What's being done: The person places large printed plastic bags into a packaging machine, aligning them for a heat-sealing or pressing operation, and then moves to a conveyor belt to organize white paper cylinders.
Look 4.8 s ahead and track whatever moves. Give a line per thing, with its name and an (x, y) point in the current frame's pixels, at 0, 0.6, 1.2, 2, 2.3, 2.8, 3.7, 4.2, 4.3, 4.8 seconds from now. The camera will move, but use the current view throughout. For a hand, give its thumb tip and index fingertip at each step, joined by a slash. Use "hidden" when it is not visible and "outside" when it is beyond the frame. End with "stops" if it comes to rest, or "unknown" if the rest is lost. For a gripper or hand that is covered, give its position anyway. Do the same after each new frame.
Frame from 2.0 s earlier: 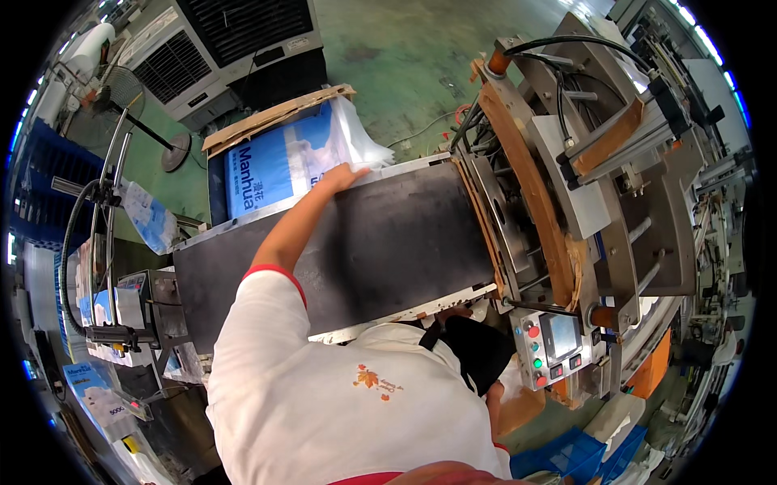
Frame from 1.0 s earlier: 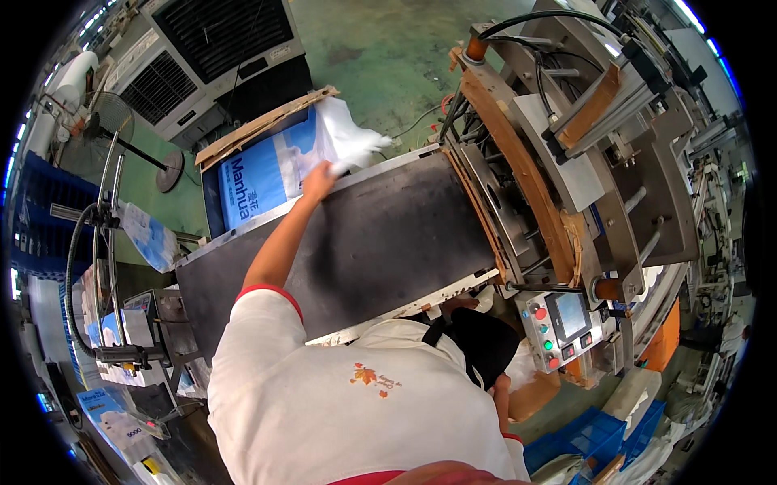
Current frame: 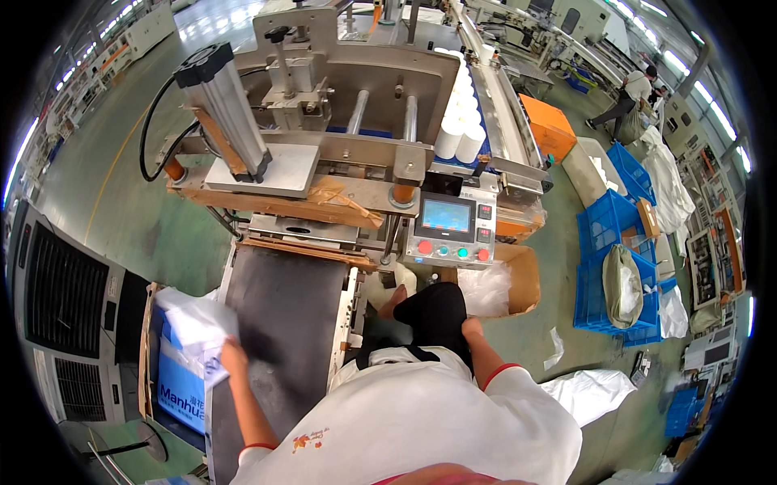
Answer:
blue and white printed plastic bag: (194, 343) (279, 325) (302, 319) (279, 351) (274, 374) (282, 370) (274, 356) (283, 351) stops
left hand: (231, 335)/(233, 344) (362, 317)/(355, 321) (308, 304)/(294, 286) (252, 374)/(234, 367) (254, 405)/(234, 403) (278, 358)/(259, 347) unknown
right hand: (462, 321)/(465, 322) (382, 301)/(374, 297) (401, 304)/(401, 302) (363, 312)/(367, 308) (338, 314)/(341, 304) (353, 310)/(357, 302) (371, 314)/(374, 311) stops

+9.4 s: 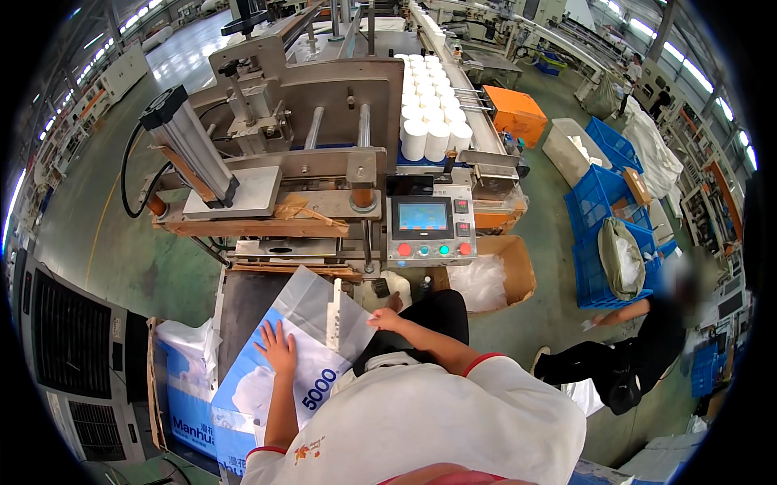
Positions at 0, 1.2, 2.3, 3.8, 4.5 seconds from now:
blue and white printed plastic bag: (284, 367) (275, 364) (275, 371) (284, 323) (278, 306)
right hand: (364, 322)/(370, 323) (350, 293)/(354, 289) (313, 309)/(310, 311) (347, 230)/(350, 223) (342, 239)/(346, 235)

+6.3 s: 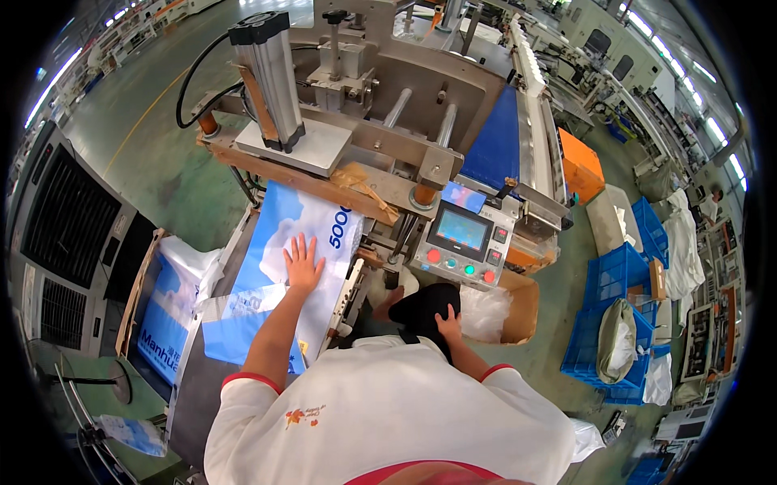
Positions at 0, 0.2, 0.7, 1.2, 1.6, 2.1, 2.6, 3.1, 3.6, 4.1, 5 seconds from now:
blue and white printed plastic bag: (289, 269) (289, 269) (289, 267) (289, 266) (289, 267) (289, 268) (288, 269) (290, 267) (280, 273) (276, 277) (266, 278)
right hand: (436, 314)/(451, 302) (439, 318)/(455, 307) (439, 323)/(455, 313) (441, 328)/(457, 319) (440, 331)/(457, 322) (441, 331)/(458, 321) (442, 329)/(458, 320) (441, 329)/(458, 319) (371, 280)/(385, 254) (308, 257)/(329, 225) (308, 258)/(328, 224)

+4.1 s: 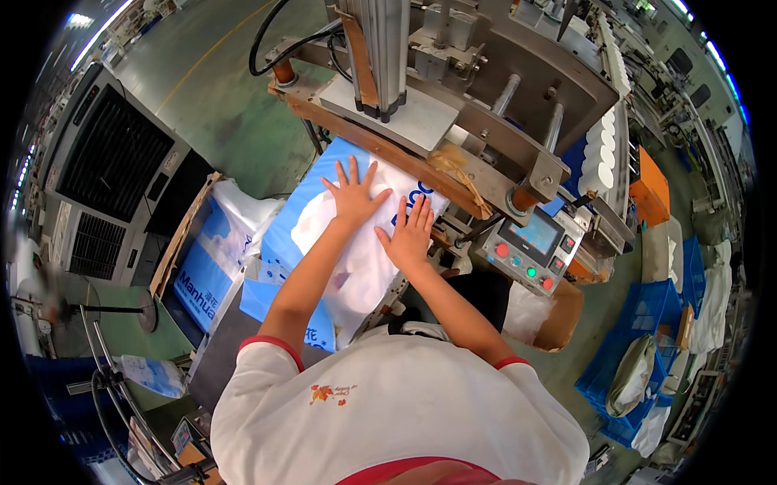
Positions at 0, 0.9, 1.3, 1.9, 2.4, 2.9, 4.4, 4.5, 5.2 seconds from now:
blue and white printed plastic bag: (340, 242) (336, 227) (325, 221) (318, 223) (285, 276) (279, 321) (301, 269) (295, 275) (293, 334)
right hand: (378, 228)/(407, 198) (379, 229)/(406, 198) (380, 230)/(406, 197) (375, 234)/(402, 191) (353, 260)/(375, 215) (358, 250)/(375, 214) (413, 223)/(406, 234) (415, 224)/(409, 233) (439, 255)/(433, 261)

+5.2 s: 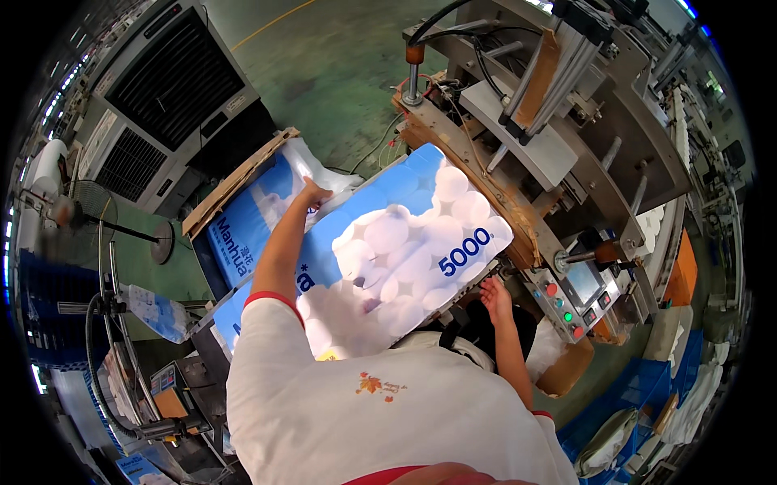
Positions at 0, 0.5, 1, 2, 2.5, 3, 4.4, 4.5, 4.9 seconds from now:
blue and white printed plastic bag: (262, 209) (326, 228) (415, 258) (411, 253) (385, 254) (345, 276) (345, 272) (345, 271) (360, 281)
left hand: (333, 190)/(314, 183) (391, 236)/(394, 222) (458, 268)/(466, 248) (402, 233)/(400, 205) (377, 237)/(367, 209) (338, 296)/(316, 273) unknown
right hand: (495, 275)/(487, 280) (489, 267)/(471, 263) (509, 340)/(507, 336) (509, 318)/(513, 304) (499, 293)/(501, 278) (470, 240)/(471, 233) (533, 335)/(539, 335) (505, 307)/(511, 302) (463, 258)/(461, 243)

